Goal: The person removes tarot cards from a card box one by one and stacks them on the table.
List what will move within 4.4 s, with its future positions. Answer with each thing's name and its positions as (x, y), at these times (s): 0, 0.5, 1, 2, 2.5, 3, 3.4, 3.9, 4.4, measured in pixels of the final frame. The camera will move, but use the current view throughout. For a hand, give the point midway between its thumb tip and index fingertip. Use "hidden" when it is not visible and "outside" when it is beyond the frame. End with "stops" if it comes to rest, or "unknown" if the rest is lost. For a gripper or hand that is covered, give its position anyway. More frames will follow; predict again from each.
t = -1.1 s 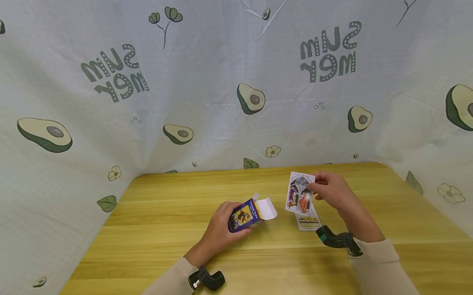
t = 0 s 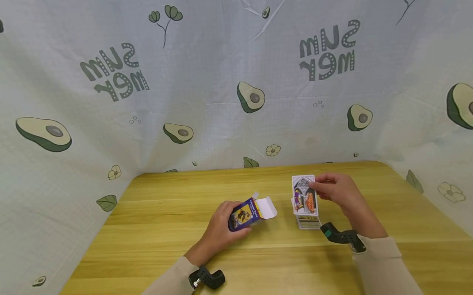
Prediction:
tarot card with gray, purple and orange picture: (305, 195) (309, 198) (310, 203) (308, 208) stops
right hand: (320, 183) (324, 187) (324, 193) (322, 198) (322, 200) (322, 201) (321, 202) stops

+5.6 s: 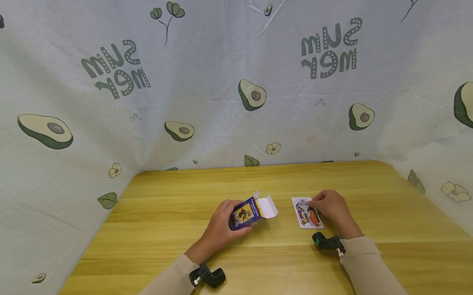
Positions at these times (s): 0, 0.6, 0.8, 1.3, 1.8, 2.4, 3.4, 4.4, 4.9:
tarot card with gray, purple and orange picture: (307, 213) (304, 212) (306, 223) stops
right hand: (323, 206) (323, 203) (321, 199) (310, 197) (295, 200) (284, 201) (274, 210) (274, 216) (276, 215)

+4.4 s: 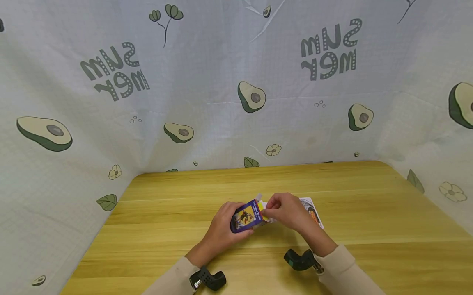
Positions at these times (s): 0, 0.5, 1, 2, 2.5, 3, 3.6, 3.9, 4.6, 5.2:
yellow and blue tarot card: (262, 206) (264, 210) (267, 209) (271, 205) (274, 202) (279, 201) (286, 195) (291, 189) (298, 189) (308, 189)
right hand: (275, 213) (277, 212) (281, 210) (289, 201) (294, 197) (301, 193) (309, 188) (315, 184) (322, 183) (326, 178)

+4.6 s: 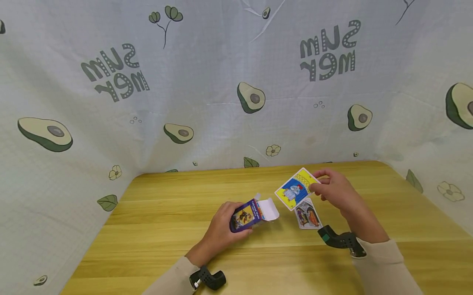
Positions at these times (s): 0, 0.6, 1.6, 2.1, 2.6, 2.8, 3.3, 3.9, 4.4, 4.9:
yellow and blue tarot card: (297, 189) (307, 190) (315, 198) (313, 201) (313, 205) (311, 206) (308, 210) stops
right hand: (321, 184) (325, 179) (328, 188) (328, 193) (328, 199) (327, 200) (324, 204) (323, 205) (324, 206) (323, 208)

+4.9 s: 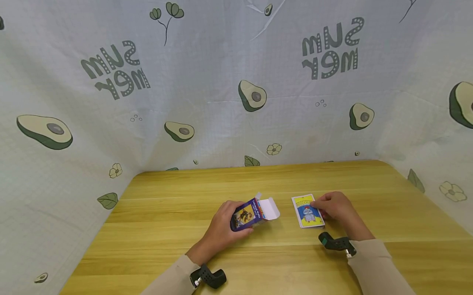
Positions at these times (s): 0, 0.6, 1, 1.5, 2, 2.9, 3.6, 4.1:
right hand: (324, 208) (325, 209) (326, 210) (326, 211) (326, 211) (314, 200) (299, 200) (287, 200)

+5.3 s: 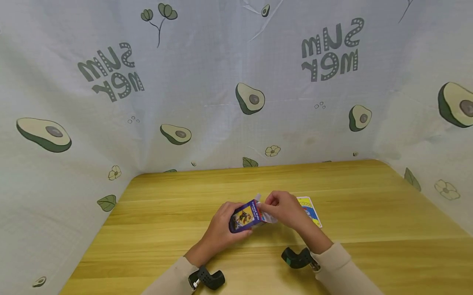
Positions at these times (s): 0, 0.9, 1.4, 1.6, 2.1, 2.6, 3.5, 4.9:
tarot card with yellow-robed figure: hidden (262, 220) (266, 217) (267, 216) (270, 214) (273, 213) (279, 210) (295, 199)
right hand: (272, 208) (272, 220) (276, 216) (279, 214) (283, 210) (288, 206) (299, 200) (320, 190)

